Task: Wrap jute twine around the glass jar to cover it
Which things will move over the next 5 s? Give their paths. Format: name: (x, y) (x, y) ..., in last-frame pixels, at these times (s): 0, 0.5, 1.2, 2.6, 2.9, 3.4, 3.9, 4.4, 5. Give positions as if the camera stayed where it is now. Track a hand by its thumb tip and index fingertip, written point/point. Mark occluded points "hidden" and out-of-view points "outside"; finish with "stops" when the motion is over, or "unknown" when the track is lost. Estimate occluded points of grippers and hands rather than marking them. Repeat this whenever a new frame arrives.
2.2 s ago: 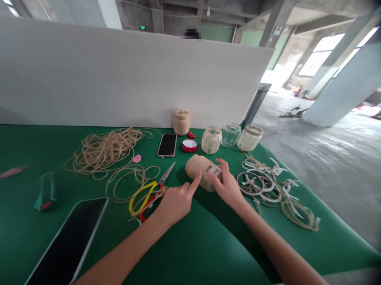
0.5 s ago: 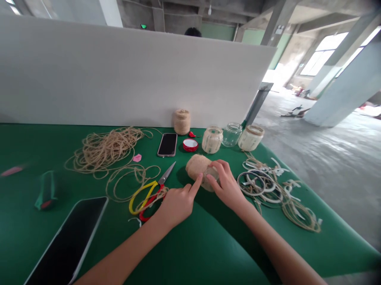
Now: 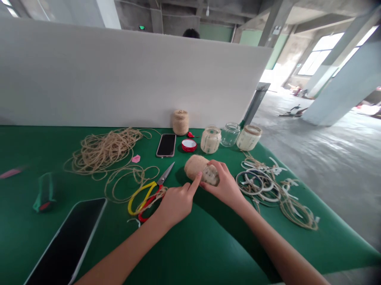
glass jar partly wrapped in twine: (201, 171) (200, 174) (204, 171) (202, 171) (202, 171) (202, 172) (197, 177) stops
right hand: (204, 182)/(209, 164) (207, 176)/(212, 163) (209, 174)/(218, 159) (206, 177)/(214, 164) (206, 177)/(214, 164) (205, 178)/(212, 164) (209, 174)/(209, 172) (200, 193)/(201, 171) (206, 176)/(210, 165)

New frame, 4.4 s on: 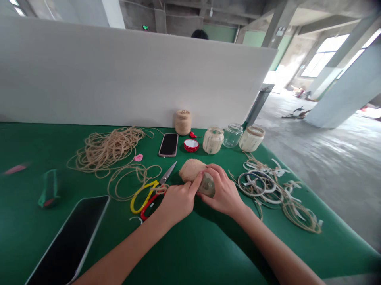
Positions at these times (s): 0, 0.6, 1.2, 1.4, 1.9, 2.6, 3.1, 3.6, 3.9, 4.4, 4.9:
jute twine strand: (162, 189) (161, 188) (162, 187) (161, 186) (161, 184) (162, 182) (165, 185) (170, 184) (164, 189) (167, 183) (168, 183)
right hand: (202, 193)/(203, 171) (208, 176)/(213, 165) (201, 189)/(210, 165) (202, 183)/(214, 162) (207, 180)/(209, 168) (208, 180)/(207, 169) (200, 187)/(208, 169) (202, 183)/(211, 170) (202, 185)/(212, 167) stops

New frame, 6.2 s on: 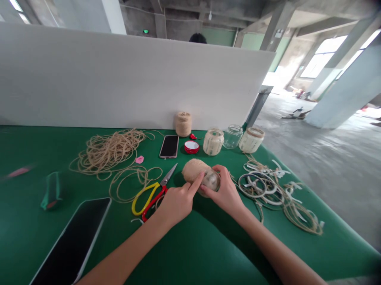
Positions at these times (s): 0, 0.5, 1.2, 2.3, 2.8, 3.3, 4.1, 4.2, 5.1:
jute twine strand: (160, 201) (178, 225) (173, 227) (175, 225) (176, 224) hidden hidden hidden (189, 176)
left hand: (187, 192)/(202, 173) (187, 193)/(202, 174) (186, 194)/(201, 175) (187, 192)/(202, 173) (188, 191)/(201, 173) (188, 192)/(201, 173) (186, 190)/(200, 172) (185, 189)/(200, 171) (178, 184)/(187, 167)
right hand: (204, 186)/(213, 170) (202, 193)/(212, 164) (212, 176)/(215, 165) (208, 179)/(215, 166) (204, 191)/(210, 166) (203, 186)/(213, 164) (204, 190)/(206, 171) (205, 188)/(208, 169) (209, 183)/(211, 167)

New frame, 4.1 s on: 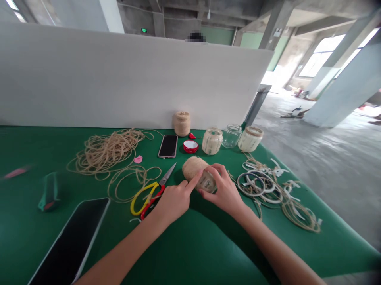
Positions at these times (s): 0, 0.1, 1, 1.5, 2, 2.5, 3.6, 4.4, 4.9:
jute twine strand: hidden hidden (188, 176) (189, 176) (190, 180) (189, 170) (192, 175) (197, 178) (196, 185)
left hand: (185, 190)/(199, 172) (184, 189)/(199, 171) (177, 183)/(186, 166) (179, 179)/(181, 180) (181, 186)/(180, 189) (176, 174)/(174, 174) (189, 179)/(190, 182) (194, 183)/(194, 186) (194, 184)/(195, 184)
right hand: (203, 189)/(205, 170) (204, 188)/(206, 169) (208, 182)/(210, 166) (208, 182)/(210, 166) (209, 181)/(210, 165) (207, 184)/(208, 166) (206, 182)/(212, 163) (203, 183)/(198, 179) (201, 184)/(197, 183)

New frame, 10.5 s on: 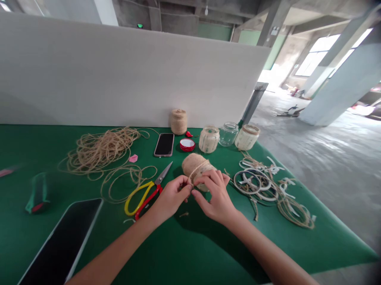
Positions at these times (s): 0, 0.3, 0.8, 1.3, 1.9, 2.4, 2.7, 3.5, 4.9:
left hand: (192, 186)/(191, 189) (193, 185)/(192, 190) (193, 186)/(192, 189) (188, 186)/(188, 188) (191, 184)/(191, 185) (184, 178)/(184, 182) (190, 183)/(189, 186) (192, 182)/(193, 184) (190, 185)/(194, 186)
right hand: (195, 190)/(195, 186) (197, 187)/(196, 187) (199, 187)/(198, 188) (198, 187)/(197, 189) (198, 187)/(197, 188) (198, 187)/(197, 188) (199, 187)/(198, 188) (194, 193)/(193, 193) (196, 187)/(205, 161)

